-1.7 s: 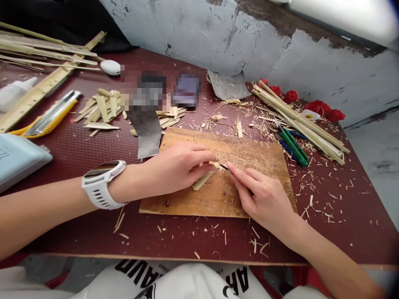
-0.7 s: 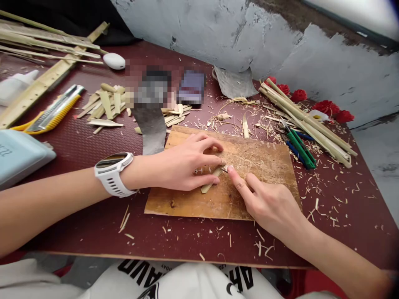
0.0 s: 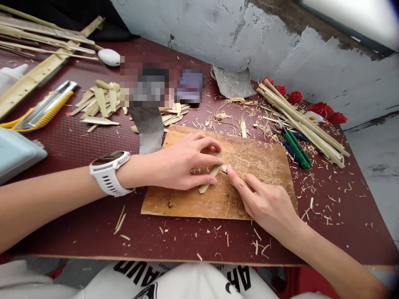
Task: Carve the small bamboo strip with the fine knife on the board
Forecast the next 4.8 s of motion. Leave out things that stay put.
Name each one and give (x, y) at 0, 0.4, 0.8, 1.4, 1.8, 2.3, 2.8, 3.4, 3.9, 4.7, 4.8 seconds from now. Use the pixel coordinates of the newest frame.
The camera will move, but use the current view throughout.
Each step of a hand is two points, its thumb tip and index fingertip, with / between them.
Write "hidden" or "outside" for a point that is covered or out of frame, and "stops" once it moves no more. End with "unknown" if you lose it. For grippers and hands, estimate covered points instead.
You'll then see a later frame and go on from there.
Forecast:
small flat bamboo strip: (209, 179) (210, 179) (210, 178) (210, 180) (210, 178) (211, 178) (210, 177) (216, 173) stops
wooden-handled fine carving knife: (224, 171) (224, 171) (223, 171) (223, 170) (223, 169) (247, 197) (244, 191) (291, 191) (223, 205) (197, 197) (197, 197)
left hand: (217, 181)/(222, 169) (217, 181)/(224, 169) (217, 181)/(222, 169) (217, 182)/(222, 170) (217, 183)/(222, 171) (217, 185)/(222, 170) (217, 183)/(220, 167) (211, 181)/(225, 179) (215, 190)/(220, 175) (212, 189)/(226, 178) (212, 190)/(226, 179)
right hand: (246, 187)/(229, 170) (245, 185)/(229, 169) (249, 186)/(229, 169) (253, 186)/(228, 167) (241, 180)/(240, 183) (254, 127)/(251, 160) (258, 201)/(259, 201) (341, 163)/(305, 185) (271, 180)/(282, 196) (236, 197)/(265, 196) (235, 193)/(265, 194)

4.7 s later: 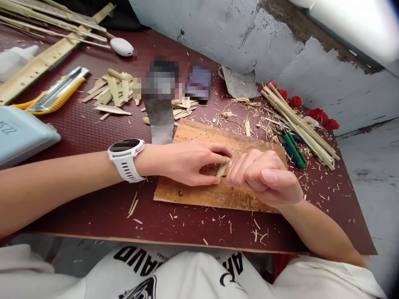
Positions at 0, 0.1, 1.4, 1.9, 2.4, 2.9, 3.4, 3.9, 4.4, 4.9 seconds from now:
small flat bamboo strip: (222, 169) (222, 169) hidden hidden (228, 184) (228, 172) (229, 171) (228, 171) (262, 169) (268, 168)
wooden-handled fine carving knife: (226, 177) (226, 177) hidden hidden (238, 201) (239, 193) (237, 195) (260, 187) (275, 197) hidden
left hand: (219, 181)/(232, 172) (220, 181)/(232, 173) (324, 213)/(308, 209) (324, 212)/(308, 210) (327, 176)/(298, 173) (232, 167)/(241, 158) (235, 169)/(238, 165) (233, 168)/(235, 161) (258, 165)/(257, 163) (260, 163)/(257, 165)

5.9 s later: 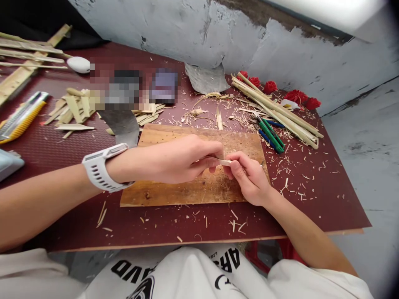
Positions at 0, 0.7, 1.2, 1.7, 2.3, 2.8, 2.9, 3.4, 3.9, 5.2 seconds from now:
small flat bamboo strip: (223, 162) (229, 158) (232, 162) (229, 161) (223, 150) (221, 156) (221, 156) (219, 164) stops
wooden-handled fine carving knife: hidden hidden hidden hidden (270, 174) (270, 174) (270, 174) (270, 174) (270, 174) (258, 174)
left hand: (216, 163)/(214, 169) (213, 160)/(219, 165) (213, 165)/(216, 167) (210, 163)/(214, 167) (221, 154)/(222, 154) (220, 161)/(220, 165) (220, 160)/(222, 163) (225, 170)/(211, 167) (223, 162)/(204, 166) (217, 165)/(217, 168)
right hand: (229, 165)/(224, 169) (228, 164)/(226, 164) (229, 166)/(233, 172) (228, 163)/(231, 171) (230, 161)/(226, 161) (230, 160)/(226, 160) (231, 160)/(227, 156) (237, 165)/(219, 148) (238, 164)/(218, 152) (259, 181)/(254, 169)

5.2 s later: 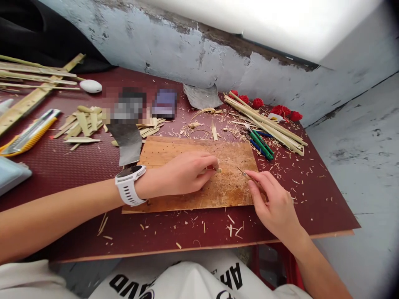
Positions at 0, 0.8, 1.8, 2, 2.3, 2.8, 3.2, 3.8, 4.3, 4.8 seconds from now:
small flat bamboo strip: (216, 169) (208, 177) stops
wooden-handled fine carving knife: (248, 177) (225, 170) (215, 167) stops
left hand: (213, 171)/(213, 174) (211, 171)/(212, 166) (208, 171)/(202, 170) stops
right hand: (251, 184)/(246, 173) (232, 176)/(224, 166) (228, 176)/(216, 166) (227, 175)/(217, 165) (224, 174)/(214, 164) (228, 176)/(217, 166) (224, 174)/(215, 164) (233, 179)/(218, 166) (225, 176)/(216, 165) (237, 179)/(217, 164)

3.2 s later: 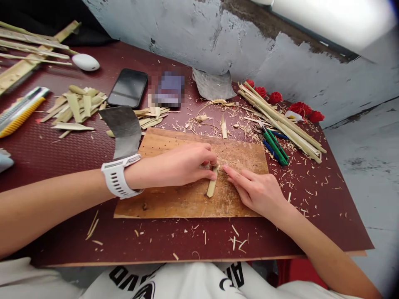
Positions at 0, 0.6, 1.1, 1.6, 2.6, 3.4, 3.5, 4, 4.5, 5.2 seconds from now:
small flat bamboo strip: (213, 182) (213, 182) (213, 181) (213, 181) (213, 182) (212, 182) (213, 182) (214, 171) (212, 175) (211, 173)
wooden-handled fine carving knife: (223, 170) (224, 171) (224, 170) (222, 170) (222, 172) (223, 171) (224, 171) (236, 172) (225, 180) hidden
left hand: (217, 176)/(210, 172) (215, 176)/(209, 173) (216, 176)/(209, 173) (216, 176)/(210, 174) (218, 186)/(208, 174) (218, 187)/(207, 176) (218, 186)/(207, 176) (207, 174)/(215, 179) (216, 189)/(213, 174) (213, 186)/(211, 178)
right hand: (233, 180)/(223, 167) (241, 184)/(225, 168) (233, 181)/(223, 167) (246, 186)/(224, 167) (234, 183)/(222, 168) (243, 188)/(225, 168) (244, 188)/(225, 168) (242, 181)/(236, 166) (232, 185)/(225, 173) (234, 188)/(219, 175)

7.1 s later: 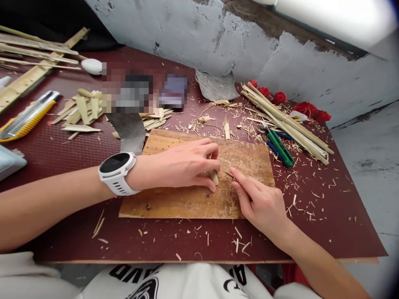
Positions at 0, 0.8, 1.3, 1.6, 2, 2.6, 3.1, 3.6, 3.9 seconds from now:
small flat bamboo strip: (214, 175) (222, 178) (225, 177) (225, 178) (227, 175) (227, 172) (226, 173) (227, 174) (220, 166)
wooden-handled fine carving knife: (231, 176) (262, 179) (267, 176) (266, 175) (270, 178) (269, 178) (268, 178) (260, 175) (260, 164)
left hand: (217, 189)/(213, 174) (234, 185)/(240, 181) (237, 185)/(239, 176) (237, 186)/(239, 176) (236, 184)/(237, 176) (232, 183)/(238, 171) (231, 178)/(240, 172) (229, 177)/(225, 179) (222, 168)/(221, 168)
right hand: (236, 185)/(230, 169) (240, 181)/(239, 175) (243, 184)/(242, 173) (244, 184)/(242, 175) (243, 183)/(246, 172) (242, 183)/(246, 172) (242, 182)/(245, 170) (242, 177)/(242, 165) (256, 175)/(254, 161)

